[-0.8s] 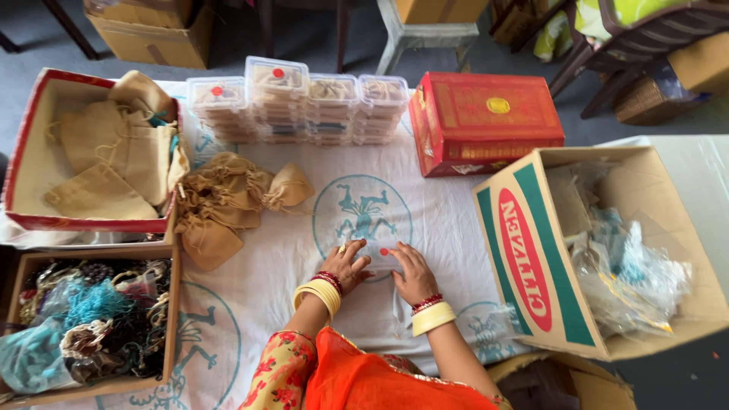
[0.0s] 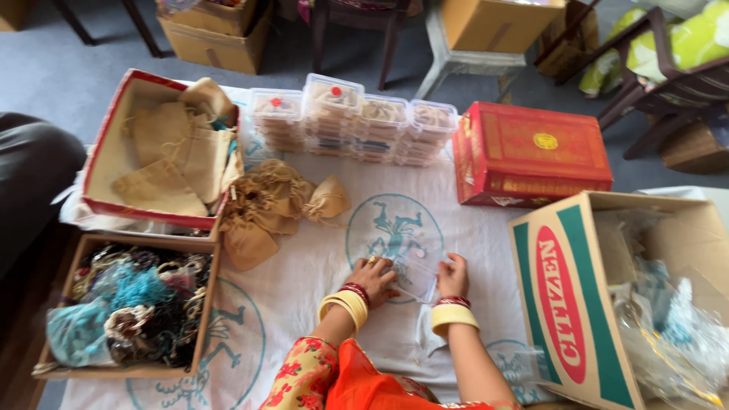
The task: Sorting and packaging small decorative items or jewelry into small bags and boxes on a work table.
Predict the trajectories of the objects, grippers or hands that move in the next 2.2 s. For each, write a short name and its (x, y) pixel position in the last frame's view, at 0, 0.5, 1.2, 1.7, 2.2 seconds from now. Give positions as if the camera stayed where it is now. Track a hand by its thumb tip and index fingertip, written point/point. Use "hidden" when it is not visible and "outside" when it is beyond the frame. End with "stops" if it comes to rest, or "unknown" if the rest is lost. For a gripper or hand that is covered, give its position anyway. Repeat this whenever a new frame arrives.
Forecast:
small clear plastic box with hinged lid: (415, 274) (406, 257) stops
filled tan drawstring pouch: (328, 199) (328, 199) (406, 227) (431, 246) (401, 271)
left hand: (397, 295)/(394, 277) (336, 208)/(297, 208) (393, 219)/(385, 204) (407, 251)/(413, 230) (375, 283)/(383, 270)
right hand: (439, 264)/(449, 255) (421, 284)/(436, 263) (421, 260)/(435, 238) (414, 252)/(427, 238) (389, 291)/(396, 279)

